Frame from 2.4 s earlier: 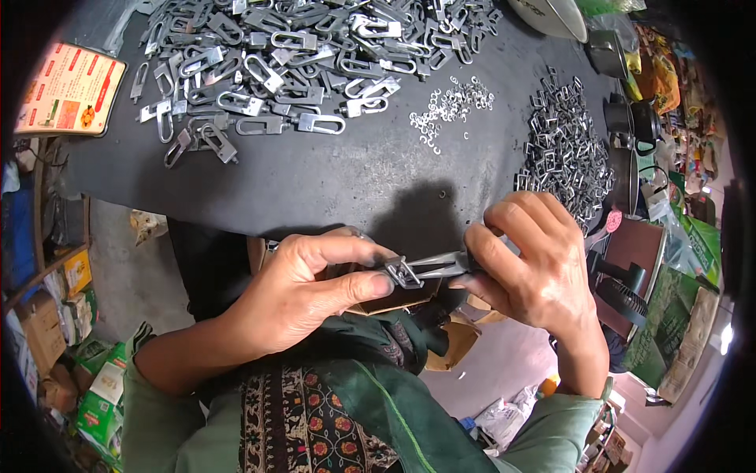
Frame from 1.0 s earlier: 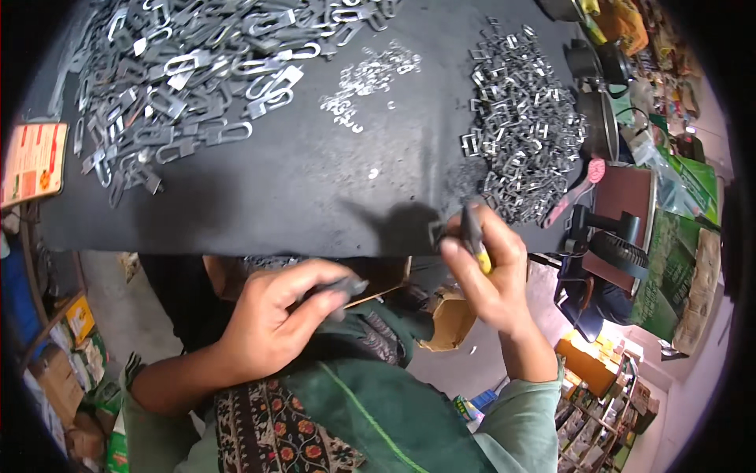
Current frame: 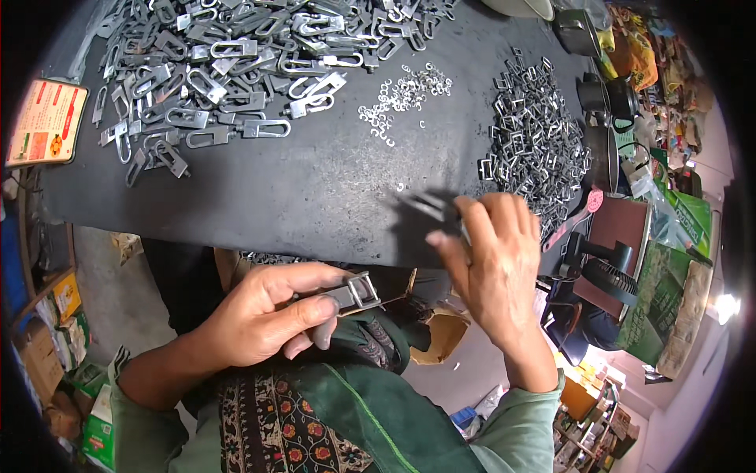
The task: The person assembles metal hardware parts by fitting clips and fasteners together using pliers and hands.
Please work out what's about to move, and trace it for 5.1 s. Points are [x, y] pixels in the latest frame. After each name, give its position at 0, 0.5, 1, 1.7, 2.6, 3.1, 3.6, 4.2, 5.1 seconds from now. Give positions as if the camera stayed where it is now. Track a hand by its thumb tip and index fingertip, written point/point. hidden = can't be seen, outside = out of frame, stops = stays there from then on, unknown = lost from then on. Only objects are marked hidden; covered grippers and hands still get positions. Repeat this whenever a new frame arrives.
needle-nose pliers with yellow grips: [446, 214] [434, 214] [416, 284] [491, 173] [415, 315] [383, 297] [440, 176] [418, 182] [406, 271]
slotted metal latch plate: [338, 298] [329, 294] [347, 294] [302, 270] hidden hidden hidden hidden hidden
slotted metal latch plate: hidden hidden hidden hidden [371, 317] [336, 313] [331, 318] [334, 315] [330, 285]
rectangular metal buckle frame: hidden hidden hidden hidden [389, 316] [360, 315] [353, 320] [356, 316] [350, 285]
small silver C-clip: [400, 187] [392, 201] hidden hidden hidden hidden hidden hidden hidden
left hand: [333, 303]/[357, 286] [334, 303]/[344, 286] [354, 304]/[366, 293] [309, 283]/[317, 255] [373, 311]/[379, 316] [341, 320]/[370, 286] [336, 323]/[354, 313] [342, 328]/[345, 311] [336, 290]/[348, 282]
right hand: [434, 240]/[462, 216] [441, 227]/[466, 212] [419, 300]/[434, 263] [491, 185]/[505, 185] [406, 318]/[412, 299] [375, 321]/[404, 288] [439, 200]/[461, 180] [419, 201]/[446, 194] [409, 289]/[422, 243]

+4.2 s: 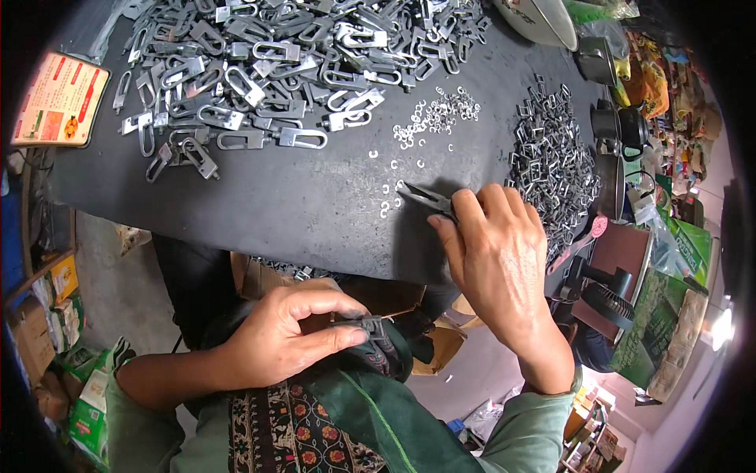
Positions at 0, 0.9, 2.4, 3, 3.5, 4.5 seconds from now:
needle-nose pliers with yellow grips: [441, 203] [426, 289] [425, 298] [425, 302] [503, 224] [443, 280]
slotted metal latch plate: [352, 326] [354, 299] [364, 307] hidden hidden hidden
rectangular metal buckle frame: [373, 329] [374, 300] [385, 307] hidden hidden hidden
left hand: [359, 339]/[363, 323] [361, 305]/[371, 297] [370, 321]/[380, 304] [106, 164]/[73, 109] [228, 155]/[214, 86] [241, 121]/[244, 94]
right hand: [440, 221]/[466, 218] [427, 306]/[444, 265] [413, 312]/[440, 269] [436, 317]/[443, 291] [514, 242]/[521, 223] [468, 276]/[467, 258]

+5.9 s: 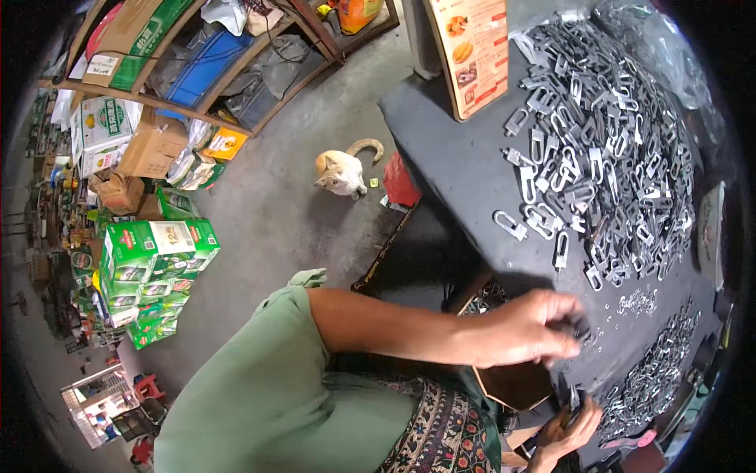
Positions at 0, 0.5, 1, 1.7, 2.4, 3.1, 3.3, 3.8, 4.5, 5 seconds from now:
needle-nose pliers with yellow grips: [575, 402] [568, 395] [568, 421] [563, 424] [600, 365] [604, 354] [594, 372] [579, 396] [623, 400] [625, 394]
slotted metal latch plate: [574, 330] [555, 373] [556, 406] [535, 407] [514, 407] [539, 381] [547, 375] [554, 376] hidden hidden
rectangular metal buckle frame: hidden hidden hidden hidden [521, 418] [546, 392] [556, 384] [562, 384] hidden hidden
left hand: [577, 353]/[587, 337] [554, 392]/[555, 377] [553, 406]/[553, 400] [534, 417]/[536, 408] [514, 412]/[526, 411] [540, 390]/[544, 386] [551, 382]/[553, 381] [559, 383]/[560, 380] [493, 364]/[520, 336] [521, 391]/[520, 392]
right hand: [572, 405]/[589, 395] [568, 405]/[576, 399] [557, 409]/[558, 409] [547, 420]/[550, 406] [591, 379]/[613, 369] [602, 369]/[621, 356] [593, 390]/[615, 372] [576, 408]/[603, 385] [618, 410]/[632, 402] [622, 399]/[633, 392]

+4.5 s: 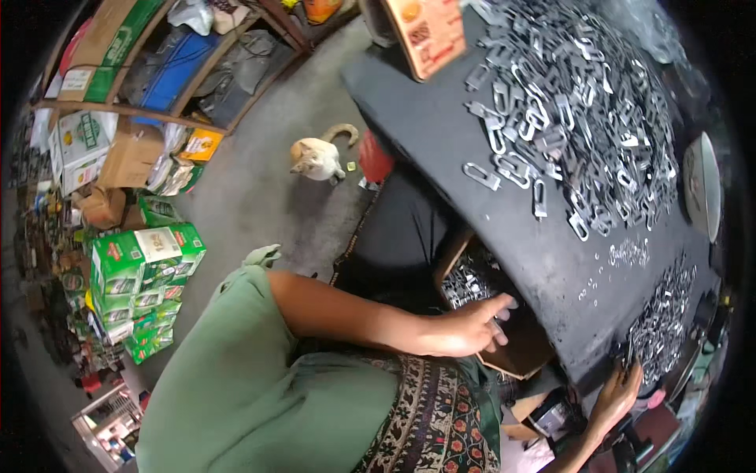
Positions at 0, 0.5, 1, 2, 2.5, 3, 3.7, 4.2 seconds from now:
needle-nose pliers with yellow grips: [627, 358] [628, 352] [633, 354] [600, 365] [595, 367] [557, 371] [599, 317] [600, 300]
slotted metal latch plate: hidden [520, 349] [516, 364] [516, 362] [535, 366] [539, 358] [513, 349] [511, 354]
rectangular metal buckle frame: hidden hidden hidden hidden hidden [542, 366] [525, 355] [522, 362]
left hand: [486, 329]/[511, 300] [519, 355]/[518, 357] [512, 375]/[513, 367] [515, 368]/[511, 365] [532, 371]/[531, 367] [538, 360]/[541, 358] [514, 353]/[520, 353] [514, 363]/[517, 357]
right hand: [623, 369]/[637, 360] [625, 357]/[636, 350] [624, 356]/[639, 352] [591, 357]/[600, 361] [596, 376]/[608, 366] [546, 372]/[558, 365] [590, 333]/[613, 321] [599, 314]/[616, 303]

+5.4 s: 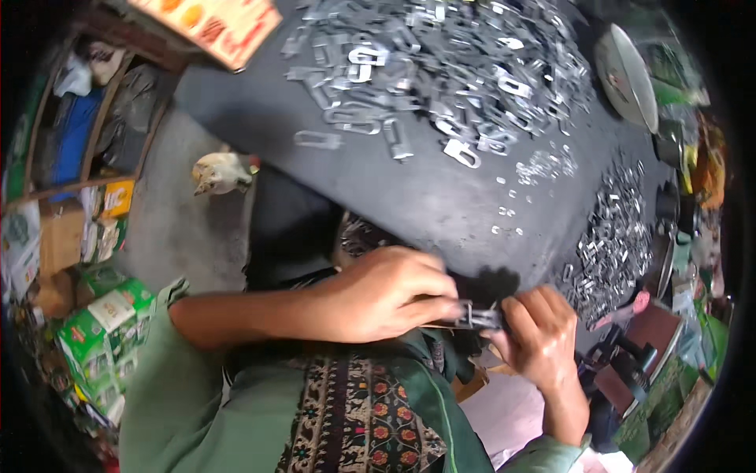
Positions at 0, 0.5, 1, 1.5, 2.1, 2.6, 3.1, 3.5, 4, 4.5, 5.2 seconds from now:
needle-nose pliers with yellow grips: [490, 319] [534, 308] [549, 295] [571, 295] [590, 296] [576, 290] [576, 292] [583, 293] [580, 290] [593, 297] [596, 302]
left hand: [456, 312]/[452, 294] [487, 221]/[499, 178] [252, 173]/[256, 175] [247, 146]/[251, 157] [258, 133]/[261, 143] [221, 134]/[219, 142] [254, 181]/[254, 174] [234, 199]/[232, 196] [254, 202]/[252, 182] [276, 202]/[279, 185] [300, 198]/[292, 191]
right hand: [483, 331]/[510, 311] [528, 318]/[543, 295] [546, 294]/[557, 283] [567, 301]/[583, 290] [580, 305]/[595, 288] [564, 294]/[578, 295] [561, 298]/[580, 291] [569, 304]/[589, 289] [563, 298]/[588, 283] [585, 306]/[602, 288] [587, 310]/[607, 292]

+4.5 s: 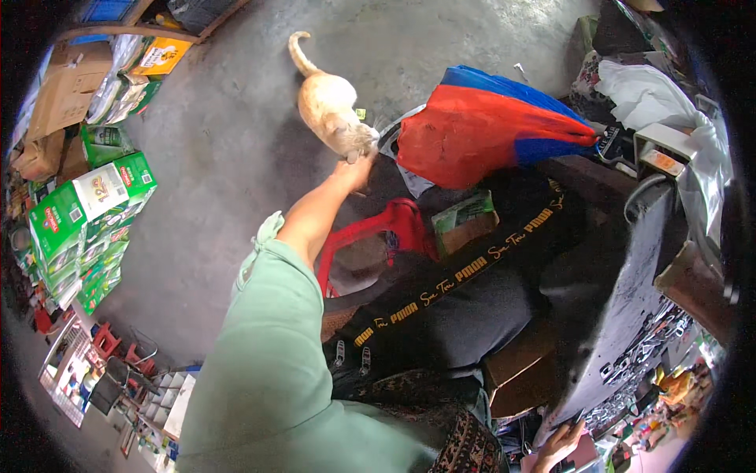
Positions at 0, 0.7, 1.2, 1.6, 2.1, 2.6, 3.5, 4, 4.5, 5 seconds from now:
left hand: [364, 174]/[375, 155] [386, 177]/[378, 161] [362, 198]/[352, 184] [333, 167]/[331, 159] [432, 337]/[440, 319] [611, 345]/[622, 346] [532, 434]/[527, 429] [526, 430]/[520, 425] [526, 430]/[526, 422] [528, 429]/[527, 421]
right hand: [568, 425]/[582, 418] [568, 428]/[583, 422] [569, 425]/[582, 419] [569, 426]/[583, 420] [563, 411]/[565, 417] [576, 416]/[586, 417] [579, 411]/[588, 409] [581, 417]/[584, 416] [565, 418]/[573, 414] [564, 420]/[568, 422]

